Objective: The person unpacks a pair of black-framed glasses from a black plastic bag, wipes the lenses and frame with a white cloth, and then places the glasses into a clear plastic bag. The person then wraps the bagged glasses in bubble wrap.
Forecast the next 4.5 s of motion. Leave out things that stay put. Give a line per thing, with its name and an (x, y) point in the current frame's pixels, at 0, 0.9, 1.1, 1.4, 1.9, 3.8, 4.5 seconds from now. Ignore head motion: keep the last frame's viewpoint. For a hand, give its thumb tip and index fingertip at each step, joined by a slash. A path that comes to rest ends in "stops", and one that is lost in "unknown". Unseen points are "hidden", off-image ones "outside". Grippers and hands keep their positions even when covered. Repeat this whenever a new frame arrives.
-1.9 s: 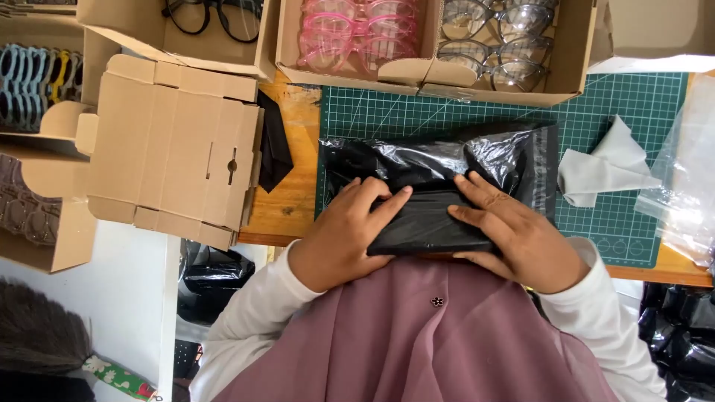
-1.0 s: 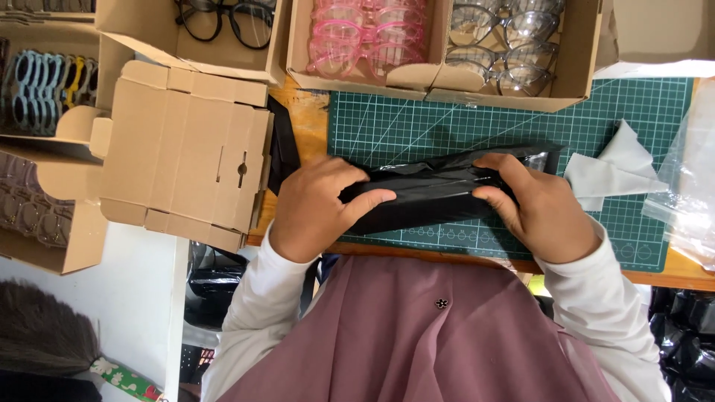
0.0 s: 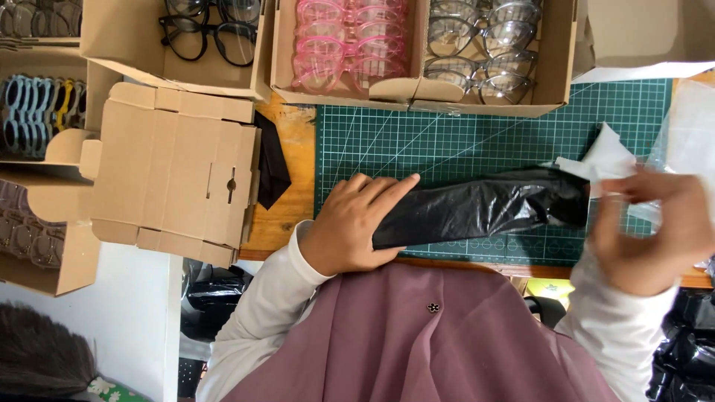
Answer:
black plastic-wrapped package: (464, 209) (476, 192) (484, 196) (496, 196) (559, 206) hidden hidden
left hand: (404, 248)/(414, 178) (441, 243)/(450, 158) (457, 241)/(461, 178) (466, 249)/(456, 171) (506, 303)/(497, 192) (536, 267)/(575, 227) (479, 210)/(506, 192)
right hand: (628, 183)/(616, 185) (524, 163)/(538, 135) (526, 171)/(548, 139) (536, 194)/(565, 144) (507, 232)/(645, 188) outside (539, 176)/(544, 148)

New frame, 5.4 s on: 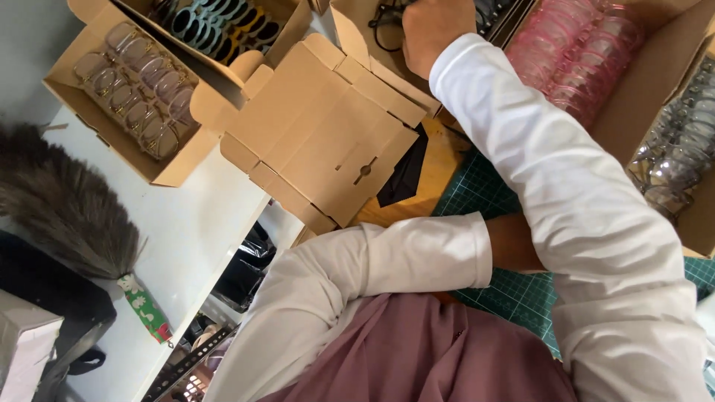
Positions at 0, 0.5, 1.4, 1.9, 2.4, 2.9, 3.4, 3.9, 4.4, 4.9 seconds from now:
black-framed glasses: (393, 27) (387, 18) (682, 277) (635, 235) (639, 235) (654, 239) (656, 223) (660, 233) (665, 237) (678, 239)
left hand: (569, 248)/(572, 250) (575, 252)/(570, 251) (616, 267)/(652, 230) (618, 213)/(642, 205) (613, 210)/(630, 208) (617, 205)/(638, 206) (606, 193)/(631, 205) (602, 201)/(626, 218) (585, 204)/(591, 208) (612, 211)/(605, 205)
right hand: (408, 38)/(424, 43) (407, 31)/(420, 29) (655, 260)/(650, 255) outside (684, 250)/(701, 239) outside outside outside outside outside

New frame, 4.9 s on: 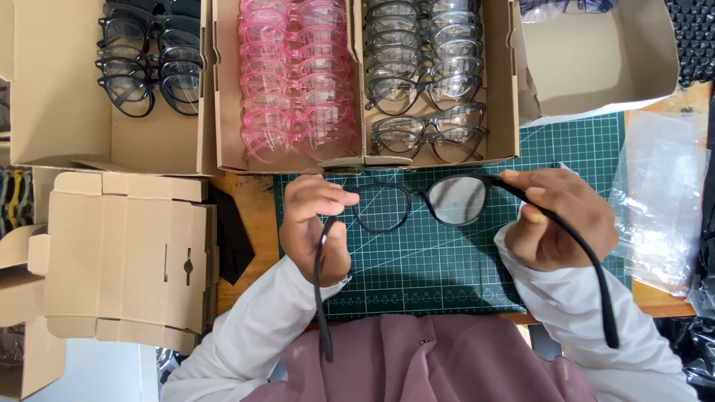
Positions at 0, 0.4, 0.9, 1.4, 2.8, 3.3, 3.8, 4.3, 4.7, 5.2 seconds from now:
black-framed glasses: (419, 198) (427, 232) (432, 221) (436, 220) (442, 180) (421, 173) (419, 176) (430, 175) (428, 173) (424, 185)
left hand: (336, 219)/(336, 211) (343, 194)/(345, 189) (335, 188)/(344, 189) (341, 189)/(348, 190) (378, 195)/(369, 189) (354, 197)/(345, 205) (347, 211)/(345, 213) (372, 231)/(367, 231) (363, 228)/(366, 227) (343, 206)/(339, 206)
right hand: (531, 208)/(533, 192) (531, 171)/(521, 168) (509, 154)/(490, 165) (516, 153)/(500, 161) (554, 183)/(567, 182) (531, 190)/(548, 197) (537, 188)/(553, 195) (562, 173)/(578, 172) (548, 183)/(563, 184) (535, 227)/(553, 230)

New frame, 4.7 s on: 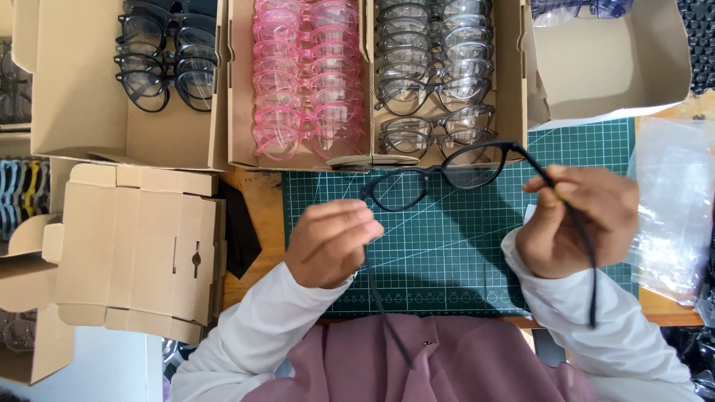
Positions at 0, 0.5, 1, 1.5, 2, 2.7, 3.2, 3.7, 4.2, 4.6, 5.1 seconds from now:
black-framed glasses: (435, 175) (430, 187) (433, 187) (430, 188) (439, 185) (443, 239) (453, 147) (447, 179) (442, 231) (439, 200) (451, 183)
left hand: (370, 228)/(372, 226) (351, 205)/(347, 206) (356, 204)/(349, 199) (354, 195)/(343, 189) (366, 202)/(358, 195) (357, 195)/(351, 162) (333, 193)/(342, 152) (335, 189)/(340, 157) (358, 201)/(350, 165) (370, 199)/(355, 187) (371, 205)/(380, 206)
right hand: (554, 188)/(569, 188) (540, 231)/(559, 234) (543, 227)/(563, 231) (535, 227)/(548, 226) (551, 210)/(570, 207) (535, 167)/(526, 158) (523, 173)/(511, 145) (519, 177)/(510, 149) (522, 172)/(519, 152) (527, 162)/(554, 166) (546, 167)/(596, 137)

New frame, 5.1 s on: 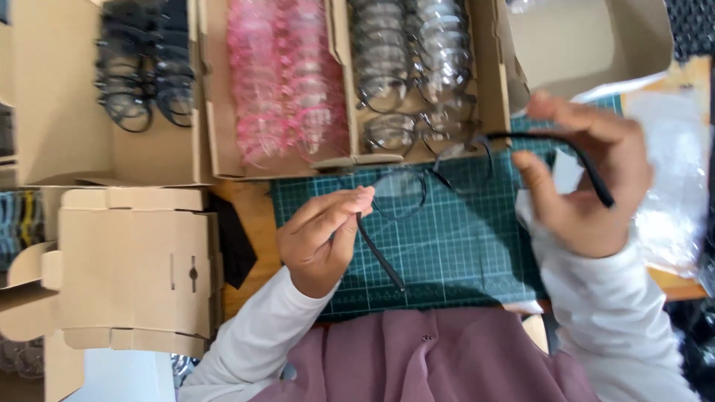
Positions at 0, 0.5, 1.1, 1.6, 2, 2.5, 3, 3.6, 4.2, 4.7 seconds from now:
black-framed glasses: (430, 175) (430, 174) (424, 164) (426, 163) (423, 161) (425, 167) (425, 174) (420, 152) (463, 199) (461, 195)
white cleaning cloth: (564, 176) (542, 206) (524, 170) (542, 167) (549, 181) (549, 155) (530, 167) (510, 167) (517, 171) (499, 181)
left hand: (354, 204)/(362, 205) (356, 204)/(366, 209) (351, 205)/(362, 207) (355, 206)/(364, 210) (356, 207)/(363, 210) (353, 211)/(362, 216) (349, 213)/(359, 217) (357, 220)/(363, 225) (407, 273)/(417, 269) (407, 271)/(413, 266)
right hand: (523, 151)/(569, 117) (544, 227)/(558, 201) (551, 178)/(542, 167) (551, 173)/(567, 153) (566, 146)/(557, 182) (537, 173)/(536, 152) (546, 162)/(530, 142) (558, 191)/(535, 159) (508, 168)/(569, 159) (513, 164)/(583, 91)

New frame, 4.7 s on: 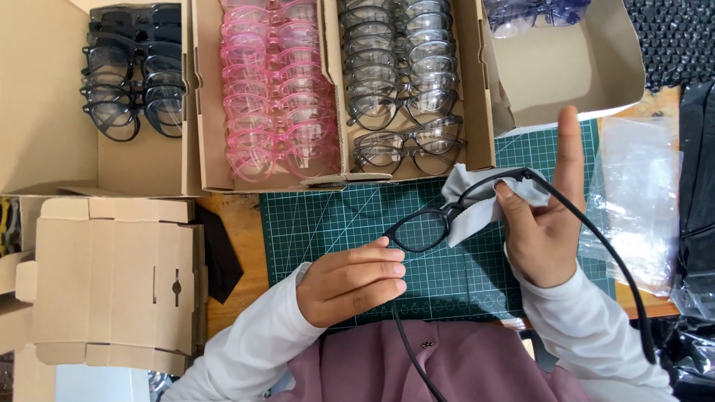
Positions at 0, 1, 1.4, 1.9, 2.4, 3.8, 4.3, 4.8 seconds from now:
black-framed glasses: (450, 212) (452, 219) (449, 217) (434, 207) (429, 182) (461, 227) (453, 220) (437, 209)
white cleaning cloth: (486, 199) (483, 203) (502, 195) (506, 162) (500, 167) (493, 215) (490, 213) (479, 193)
left hand: (396, 286)/(402, 281) (397, 285)/(404, 282) (390, 278)/(392, 270) (371, 266)/(375, 259) (368, 266)/(371, 259) (400, 296)/(410, 290) (386, 274)/(394, 270) (365, 222)/(373, 225)
right hand: (500, 183)/(566, 117) (488, 197)/(556, 126) (482, 209)/(550, 155) (524, 211)/(561, 106) (513, 226)/(565, 112) (503, 190)/(573, 130) (508, 191)/(565, 136) (458, 185)/(527, 107)

